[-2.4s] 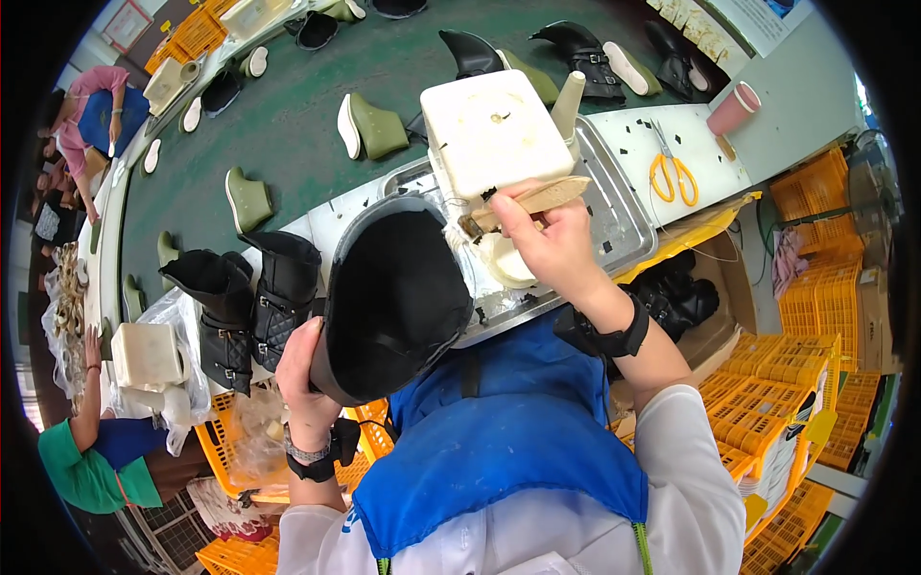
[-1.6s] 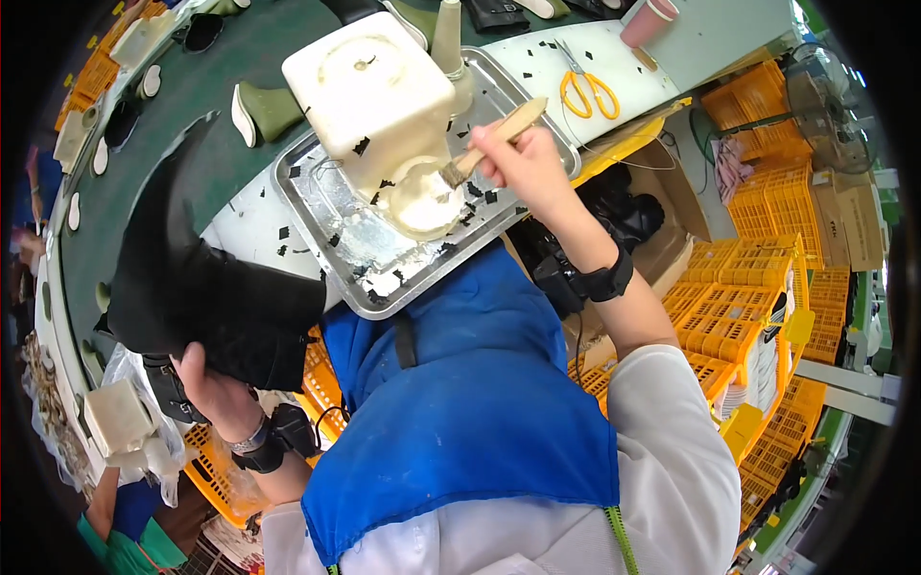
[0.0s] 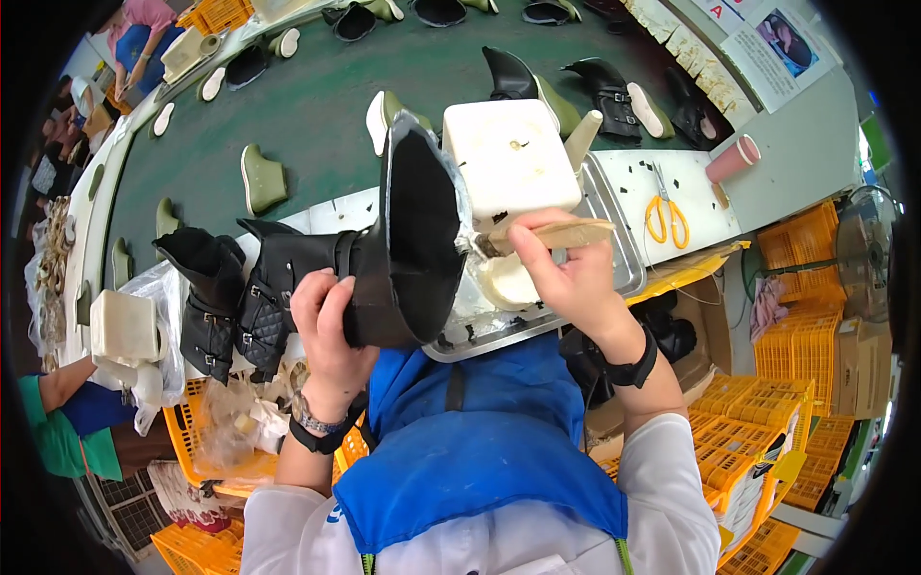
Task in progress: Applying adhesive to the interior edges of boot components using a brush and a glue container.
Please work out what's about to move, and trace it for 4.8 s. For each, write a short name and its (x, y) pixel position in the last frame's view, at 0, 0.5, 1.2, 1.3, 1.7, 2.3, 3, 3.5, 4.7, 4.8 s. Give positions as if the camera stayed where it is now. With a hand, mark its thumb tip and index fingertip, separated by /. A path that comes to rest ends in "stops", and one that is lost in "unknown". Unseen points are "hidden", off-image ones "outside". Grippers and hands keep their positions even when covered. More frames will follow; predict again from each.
wooden-handled glue brush: (535, 237) (518, 235) (523, 241) (522, 225) (612, 155) (450, 206) (484, 228) (499, 208) (632, 289) (628, 285)
black buckled boot upper: (377, 259) (359, 247) (360, 244) (363, 247) (314, 255) hidden hidden (415, 343) (355, 122) (365, 122)
left hand: (372, 314)/(351, 279) (361, 297)/(346, 268) (351, 299)/(333, 263) (352, 304)/(332, 264) (270, 300)/(270, 241) unknown
right hand: (513, 233)/(515, 231) (501, 231)/(500, 228) (501, 240)/(499, 238) (506, 222)/(504, 221) (632, 137)/(603, 138) (431, 211)/(422, 209) (464, 239)/(467, 239) (482, 216)/(487, 230) (637, 275)/(628, 279) (633, 276)/(617, 279)

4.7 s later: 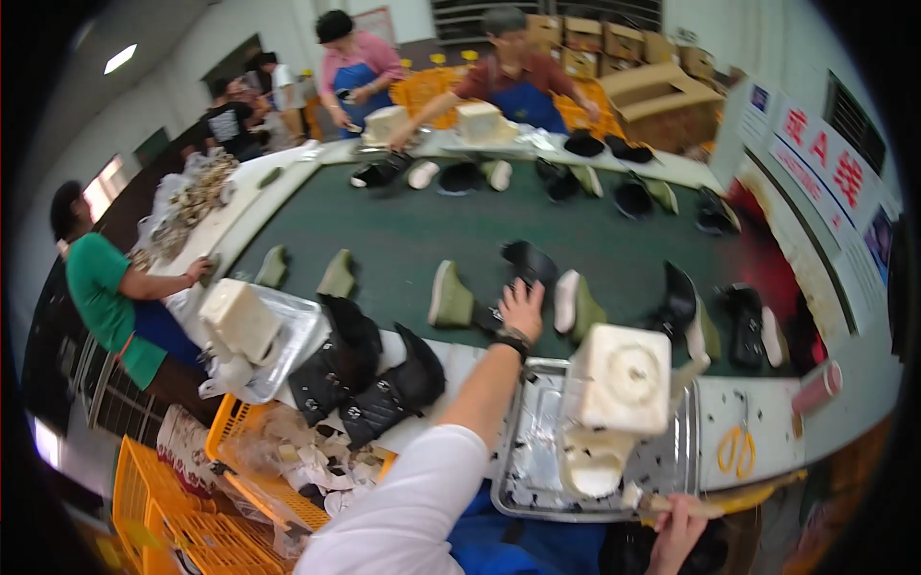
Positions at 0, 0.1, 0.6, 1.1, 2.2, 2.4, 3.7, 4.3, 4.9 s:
wooden-handled glue brush: (676, 506) (676, 502) (669, 488) (663, 484) (665, 479) (669, 472) (631, 475) (594, 466) (615, 467)
black buckled boot upper: (518, 285) (526, 287) (556, 304) stops
black buckled boot upper: (396, 391) (396, 391) (396, 391) (402, 381) (442, 384) (444, 392) (457, 465) (491, 509) (478, 493)
left hand: (532, 310)/(537, 284) (535, 326)/(545, 300) (492, 402)/(492, 346) (422, 412)/(397, 363) (439, 421)/(415, 367) (442, 430)/(429, 374) (402, 486)/(440, 440) (424, 513)/(479, 479) (426, 506)/(458, 457)
right hand: (685, 496)/(677, 498) (683, 496)/(669, 495) (680, 483)/(669, 481) (671, 474)/(660, 475) (675, 472)/(663, 471) (681, 467)/(667, 465) (619, 474)/(624, 478) (579, 462)/(577, 462) (597, 463)/(594, 467)

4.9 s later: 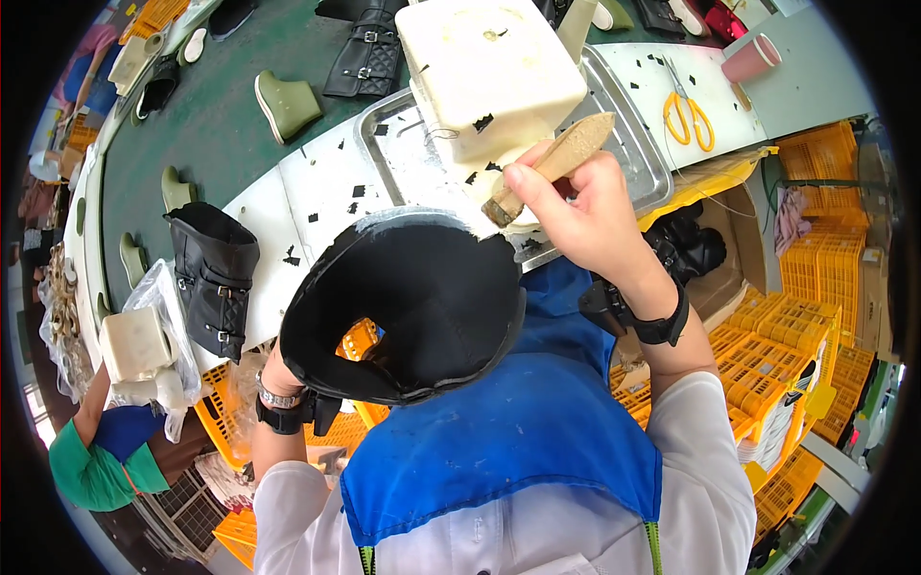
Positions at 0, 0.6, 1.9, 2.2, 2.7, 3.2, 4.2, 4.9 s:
wooden-handled glue brush: (544, 172) (540, 153) (507, 180) (518, 186) (515, 238) (496, 188) (478, 248) (466, 286)
black buckled boot upper: (400, 309) (417, 295) (355, 241) (310, 233) (300, 210) (338, 224) (315, 217) (326, 218)
left hand: (355, 372)/(339, 287) (376, 349)/(348, 301) (375, 307)/(306, 280) (363, 303)/(257, 270) (341, 280)/(243, 259) (365, 285)/(296, 249) (338, 274)/(296, 256) (334, 277)/(292, 263)
right hand: (512, 180)/(514, 188) (515, 152)/(513, 158) (474, 182)/(477, 182) (499, 182)/(493, 190) (500, 239)/(503, 241) (476, 179)/(467, 186) (451, 252)/(447, 253) (436, 300)/(434, 296)

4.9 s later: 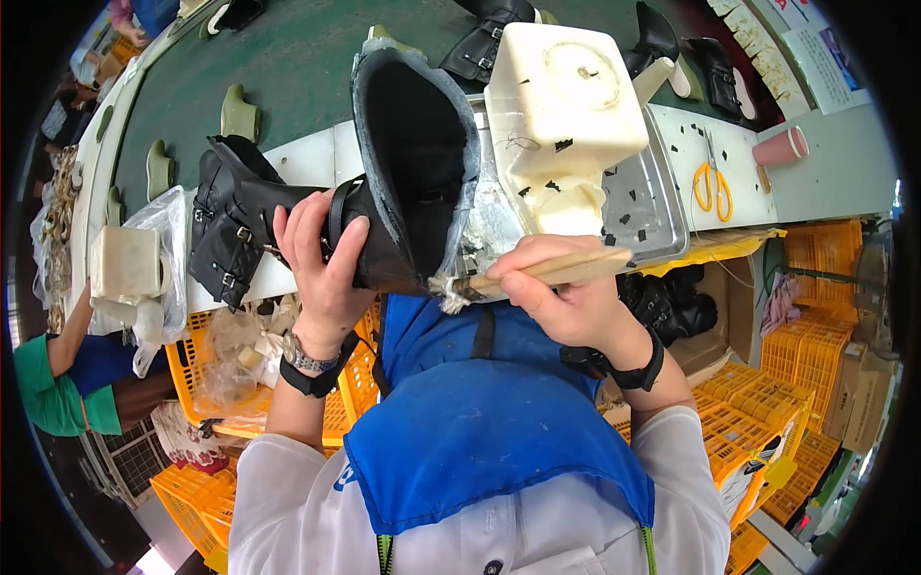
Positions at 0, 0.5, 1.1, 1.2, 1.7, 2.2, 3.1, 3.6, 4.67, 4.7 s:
wooden-handled glue brush: (532, 276) (568, 224) (594, 216) (601, 215) (603, 166) (519, 178) (533, 154) (566, 142) (633, 261) (637, 259)
black buckled boot upper: (396, 184) (381, 171) (412, 275) (412, 286) (452, 289) (464, 292) (458, 307) (450, 312) (345, 49) (349, 52)
left hand: (380, 245)/(356, 215) (377, 258)/(306, 198) (327, 265)/(374, 220) (333, 263)/(385, 222) (399, 225)/(462, 220) (410, 216)/(472, 223) (354, 275)/(405, 248) (355, 288)/(410, 235) (363, 78)/(340, 43) (365, 89)/(350, 53)
right hand: (503, 282)/(499, 279) (551, 219)/(541, 215) (580, 222)/(583, 220) (589, 221)/(591, 219) (588, 165)/(574, 169) (484, 193)/(481, 188) (508, 153)/(507, 165) (551, 137)/(539, 160) (627, 249)/(617, 251) (629, 251)/(620, 253)

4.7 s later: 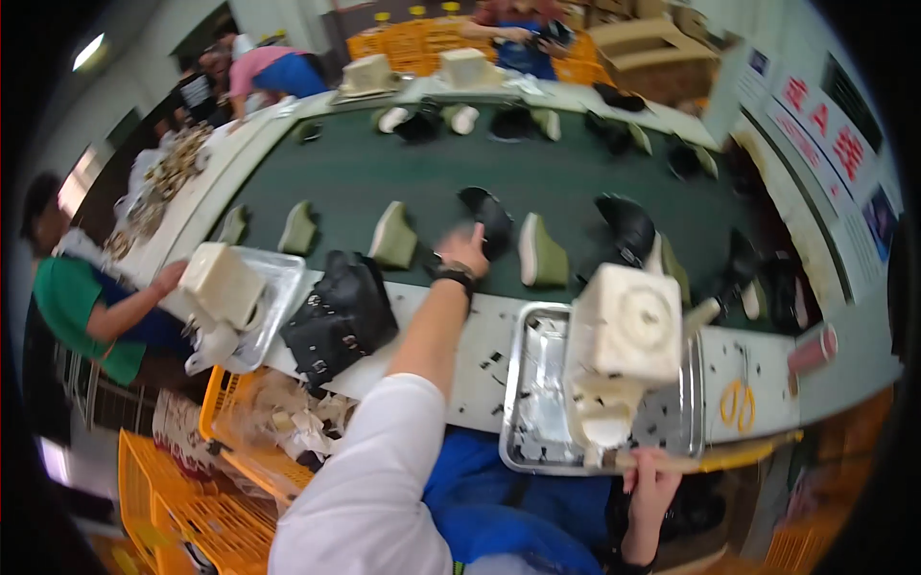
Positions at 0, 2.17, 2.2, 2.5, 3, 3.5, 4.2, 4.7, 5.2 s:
wooden-handled glue brush: (648, 461) (629, 422) (631, 422) (626, 431) (670, 426) (631, 420) (629, 408) (634, 385) (650, 412)
black buckled boot upper: (479, 227) (539, 272) stops
black buckled boot upper: (340, 316) (432, 378) (431, 381) (432, 390) (497, 449) (502, 469) (493, 447) (483, 460) (493, 421)
left hand: (480, 260)/(478, 224) (385, 385)/(412, 337) (389, 387)/(414, 339) (441, 402)/(462, 356) (452, 453)/(500, 408) (436, 480)/(508, 431) (432, 495)/(481, 414) (424, 506)/(488, 425) (444, 488)/(478, 402)
right hand: (643, 454)/(636, 455) (619, 422)/(620, 419) (619, 422)/(620, 420) (622, 434)/(622, 438) (669, 413)/(664, 412) (604, 422)/(605, 420) (616, 402)/(614, 404) (620, 377)/(613, 383) (641, 403)/(635, 409)

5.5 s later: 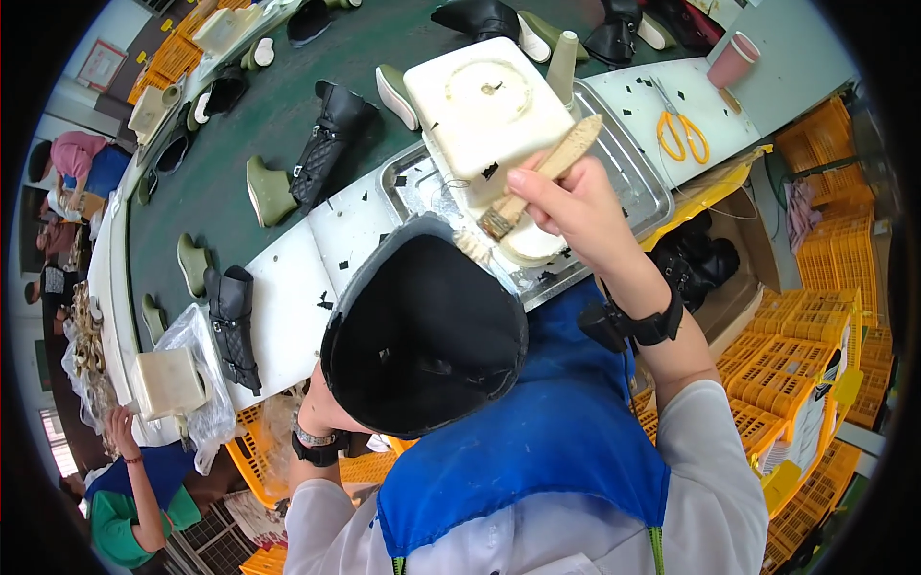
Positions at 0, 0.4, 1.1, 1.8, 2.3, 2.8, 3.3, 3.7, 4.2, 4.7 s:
wooden-handled glue brush: (535, 183) (540, 189) (575, 213) (515, 143) (473, 214) (464, 234) (515, 165) (494, 85) (389, 238) (424, 218)
black buckled boot upper: (423, 331) (385, 284) (261, 262) (390, 260) (337, 256) (332, 272) (316, 239) (358, 320) (404, 336) (409, 341)
left hand: (403, 428)/(372, 322) (401, 380)/(321, 288) (325, 329)/(267, 289) (429, 353)/(346, 288) (381, 302)/(340, 281) (367, 304)/(373, 294) (353, 321)/(257, 269) (274, 324)/(365, 282) (340, 357)/(419, 288) (344, 375)/(400, 287)
right hand: (512, 176)/(510, 186) (509, 189)/(509, 199) (556, 219)/(568, 220) (488, 133)/(483, 144) (443, 224)/(450, 233) (434, 246)/(446, 250) (500, 160)/(492, 162) (484, 75)/(465, 76) (373, 266)/(357, 259) (408, 242)/(414, 239)

